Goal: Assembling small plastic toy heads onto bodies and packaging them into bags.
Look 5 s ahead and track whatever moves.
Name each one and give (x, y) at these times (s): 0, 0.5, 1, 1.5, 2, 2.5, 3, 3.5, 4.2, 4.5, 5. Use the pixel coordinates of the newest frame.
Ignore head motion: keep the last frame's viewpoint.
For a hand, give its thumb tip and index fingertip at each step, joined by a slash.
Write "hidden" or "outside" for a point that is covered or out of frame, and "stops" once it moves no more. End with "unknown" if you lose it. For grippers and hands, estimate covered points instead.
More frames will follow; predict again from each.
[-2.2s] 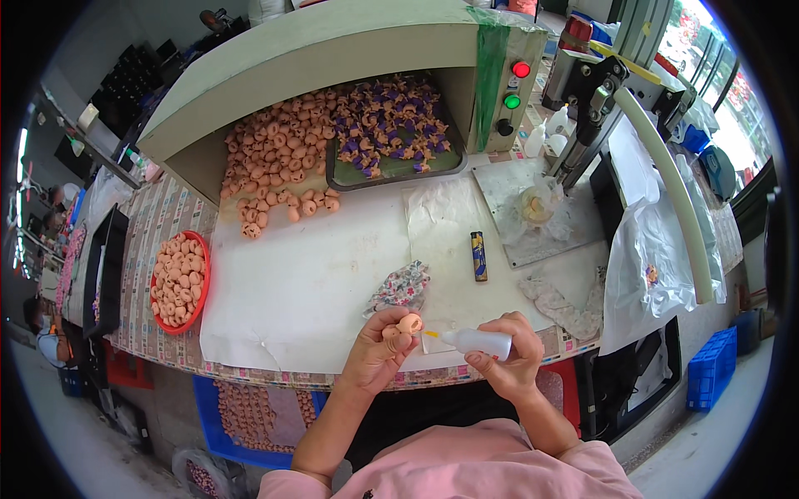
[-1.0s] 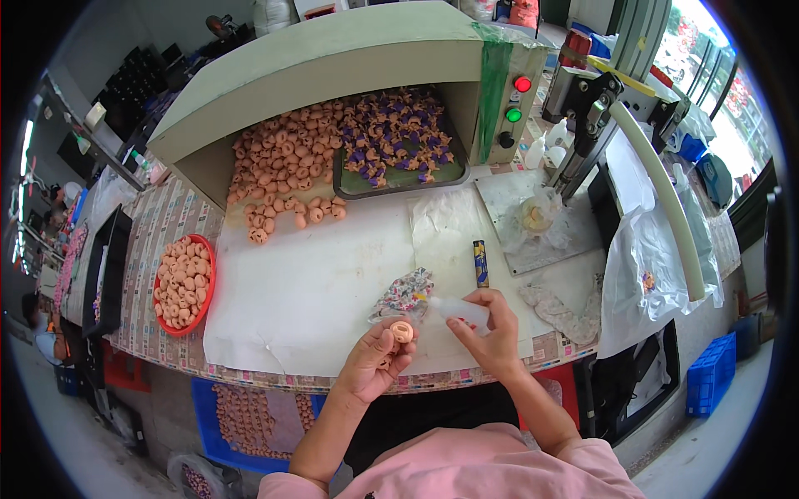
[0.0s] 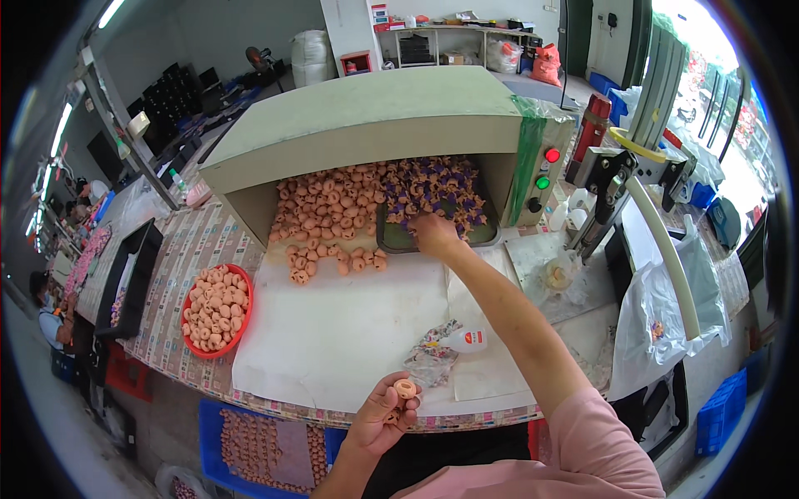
press lever with long cream handle: (668, 252) (668, 252) (668, 252) (668, 252) (668, 252) (668, 252) (680, 143) (661, 247) stops
peach plastic toy head: (404, 389) (422, 374) (451, 387) (457, 394) (460, 398) (465, 395) (441, 383) (416, 375) (480, 316) (555, 276) (562, 278)
peach plastic toy head: (417, 394) (424, 392) (432, 389) (438, 393) (439, 393) (445, 390) hidden hidden hidden hidden hidden
peach plastic toy head: (392, 417) hidden hidden hidden hidden hidden hidden (423, 399) hidden hidden hidden
purple and peach toy body: hidden (449, 335) (471, 382) (476, 390) (475, 392) (481, 391) (466, 366) (432, 359) (510, 302) (571, 267) (573, 274)
assembled purple and peach toy figure: (557, 276) (557, 276) (557, 276) (557, 276) (557, 276) (557, 276) (557, 276) (557, 276) (653, 335) hidden hidden
left hand: (383, 390)/(402, 376) (407, 376)/(419, 358) (447, 386)/(457, 373) (452, 391)/(461, 386) (456, 392)/(461, 387) (460, 391)/(469, 386) (448, 375)/(457, 369) (432, 375)/(437, 359) (520, 319)/(518, 310) (579, 279)/(571, 277) (580, 284)/(578, 272)
right hand: (416, 240)/(411, 229) (445, 339)/(444, 330) (478, 389)/(473, 375) (483, 397)/(478, 386) (482, 394)/(478, 389) (489, 396)/(484, 391) (671, 183)/(673, 161) (592, 297)/(590, 283) (664, 334)/(663, 324) (671, 323)/(674, 309) (665, 230)/(673, 202)

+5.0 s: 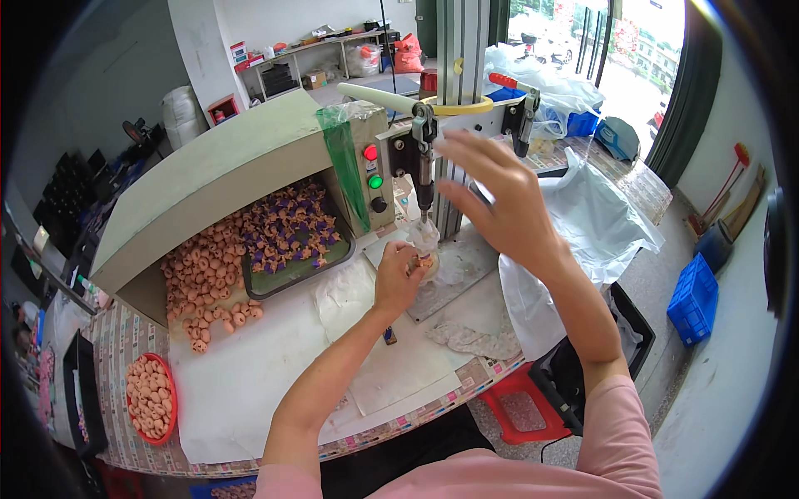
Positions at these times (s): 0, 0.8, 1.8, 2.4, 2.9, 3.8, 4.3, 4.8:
white glue bottle with yellow nozzle: (349, 355) (349, 355) (380, 361) (375, 376) (381, 381) (384, 381) (366, 366) (351, 352)
peach plastic toy head: hidden (335, 302) (287, 387) (294, 387) (296, 387) (300, 389) (287, 391) (269, 413)
peach plastic toy head: hidden (334, 326) (286, 419) hidden hidden hidden hidden (270, 442)
left hand: (425, 268)/(418, 257) (344, 300)/(345, 293) (283, 392)/(284, 377) (289, 392)/(292, 378) (294, 395)/(291, 381) (304, 400)/(293, 383) (282, 400)/(283, 383) (255, 414)/(270, 406)
right hand: (453, 184)/(452, 147) (428, 315)/(445, 261) (325, 387)/(335, 370) (321, 397)/(328, 377) (330, 399)/(337, 379) (334, 398)/(343, 379) (326, 380)/(334, 363) (294, 287)/(284, 283)

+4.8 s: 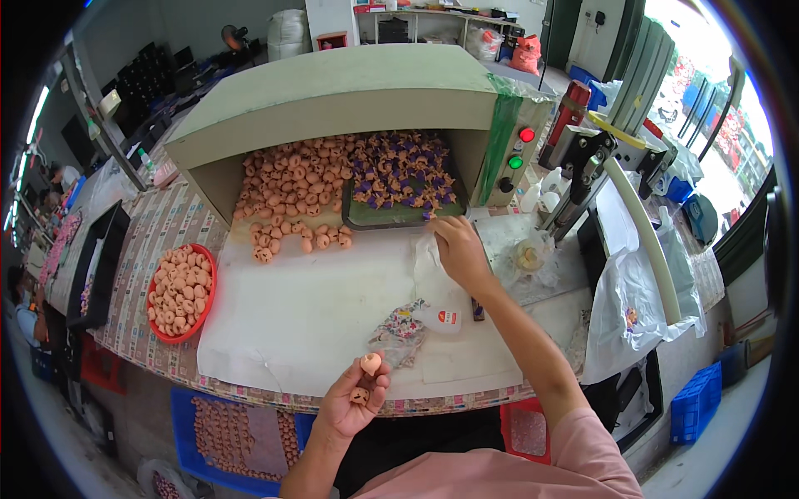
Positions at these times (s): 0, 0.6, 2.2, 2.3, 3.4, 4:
press lever with long cream handle: (648, 235) (648, 235) (629, 89) (611, 84) (585, 103) (585, 103)
peach plastic toy head: (528, 256) (528, 256) (528, 256) (528, 256) (640, 287) hidden
peach plastic toy head: (371, 363) (391, 366) (446, 374) (447, 373) (443, 338) (546, 260)
purple and peach toy body: hidden hidden (570, 260) (570, 260) (658, 292) hidden
purple and peach toy body: (428, 212) (442, 223) (454, 357) (455, 357) (454, 324) (548, 254)
left hand: (351, 360)/(376, 355) (369, 368)/(384, 348) (448, 377)/(459, 362) (448, 377)/(459, 361) (459, 340)/(460, 323) (560, 261)/(550, 255)
right hand: (439, 238)/(429, 231) (438, 236)/(434, 227) (640, 136)/(642, 109) (639, 139)/(642, 111) (651, 297)/(660, 283) (641, 298)/(645, 285)

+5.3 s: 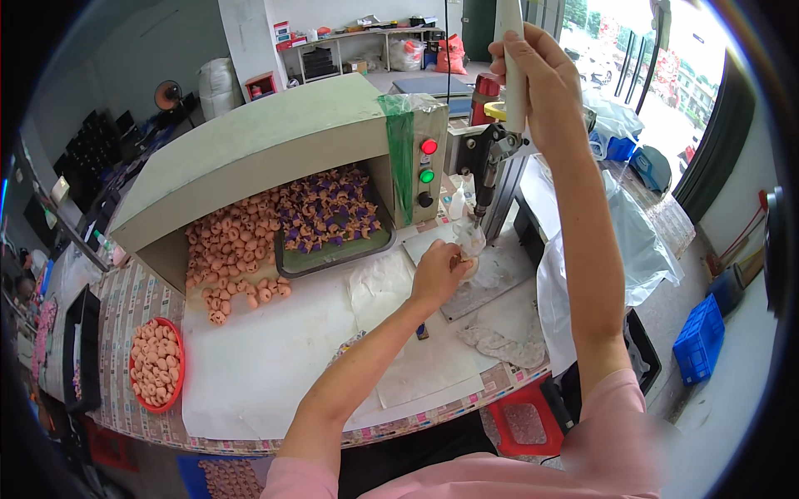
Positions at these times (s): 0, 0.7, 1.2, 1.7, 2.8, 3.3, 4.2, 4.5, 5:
white glue bottle with yellow nozzle: (384, 346) (384, 346) (384, 346) (373, 347) (400, 378) (407, 382) (407, 384) (411, 381) (385, 375)
press lever with long cream handle: (513, 56) (581, 90) (558, 218) (554, 211) stops
peach plastic toy head: hidden hidden (346, 318) (317, 375) (344, 375) (344, 377) (348, 377) (345, 379) (314, 383)
left hand: (473, 263)/(459, 259) (462, 264)/(452, 258) (351, 313)/(353, 298) (303, 377)/(316, 363) (340, 382)/(339, 365) (343, 384)/(340, 367) (351, 389)/(342, 371) (349, 391)/(339, 373) (322, 395)/(307, 380)
right hand: (518, 36)/(507, 27) (588, 43)/(567, 58) (536, 257)/(543, 222) (368, 360)/(361, 335) (375, 392)/(389, 367) (384, 391)/(396, 372) (388, 394)/(399, 376) (392, 390)/(403, 372) (369, 383)/(378, 369)

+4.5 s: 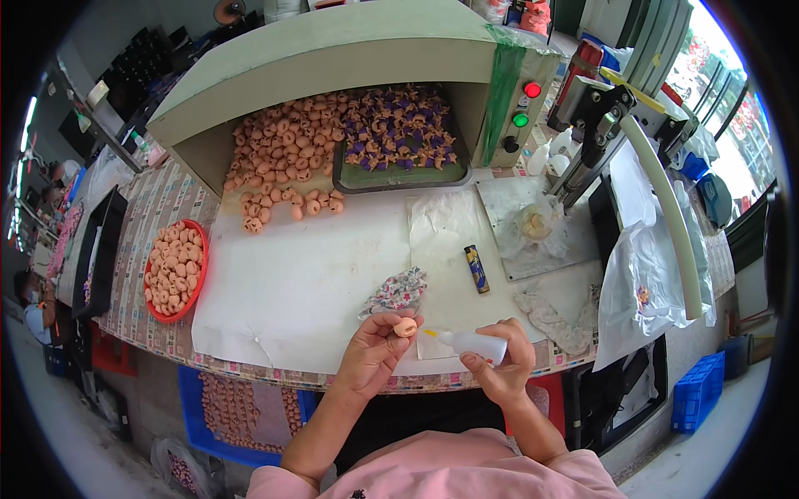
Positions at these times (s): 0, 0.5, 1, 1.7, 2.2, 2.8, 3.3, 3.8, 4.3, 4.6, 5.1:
white glue bottle with yellow nozzle: (477, 346) (458, 330) (454, 342) (427, 302) (435, 290) stops
press lever with long cream handle: (669, 210) (669, 210) (669, 210) (669, 210) (669, 210) (669, 210) (669, 210) (669, 210) (669, 210) (669, 210) (712, 83)
peach plastic toy head: (404, 328) (366, 327) (371, 327) (360, 328) (341, 345) (370, 322) (394, 340) (397, 352) (405, 363) (420, 354) (436, 353)
purple and peach toy body: hidden hidden hidden hidden (402, 148) (391, 315) (413, 333) (418, 346) (424, 362) (438, 355) (442, 339)
left hand: (405, 343)/(399, 320) (374, 342)/(360, 322) (374, 344)/(365, 320) (350, 337)/(357, 313) (326, 351)/(342, 326) (359, 329)/(370, 305) (386, 349)/(397, 322) (388, 357)/(403, 337) (401, 363)/(408, 346) (417, 362)/(422, 343) (428, 355)/(437, 335)
right hand: (461, 353)/(480, 335) (437, 341)/(452, 325) (428, 354)/(443, 337) (420, 306)/(427, 287) (412, 161)/(396, 151) (390, 328)/(382, 305) (410, 348)/(406, 323) (417, 360)/(413, 336) (419, 373)/(418, 352) (431, 370)/(430, 343) (692, 113)/(690, 89)

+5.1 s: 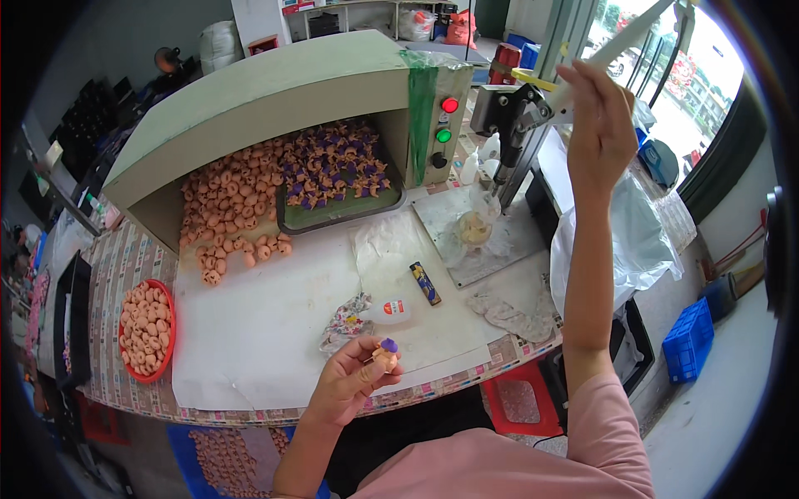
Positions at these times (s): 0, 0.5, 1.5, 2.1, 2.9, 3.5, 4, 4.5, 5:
press lever with long cream handle: (612, 50) (592, 180) stops
peach plastic toy head: (473, 228) (473, 228) (599, 264) hidden hidden hidden hidden hidden hidden
peach plastic toy head: (385, 361) (344, 362) (470, 240) (493, 231) (467, 226) stops
purple and peach toy body: hidden (481, 222) (615, 257) hidden hidden hidden hidden hidden hidden
purple and peach toy body: (388, 347) (342, 349) (465, 229) (487, 226) hidden hidden hidden hidden hidden
handful of peach toy heads: hidden hidden hidden (211, 269) (211, 269) (207, 263) (229, 285) (286, 312) (291, 299)
left hand: (378, 363)/(383, 345) (340, 366)/(343, 346) (477, 239)/(471, 238) (492, 237)/(487, 221) (337, 237)/(323, 209) (221, 266)/(207, 255) (239, 288)/(230, 277) (268, 297)/(274, 286) (298, 301)/(293, 286)
right hand: (578, 86)/(573, 64) (508, 223)/(509, 210) (620, 260)/(620, 254) (573, 136)/(582, 105) (576, 277)/(594, 235) (455, 338)/(453, 313) (436, 343)/(430, 329) (387, 317)/(381, 292) (390, 331)/(393, 305)

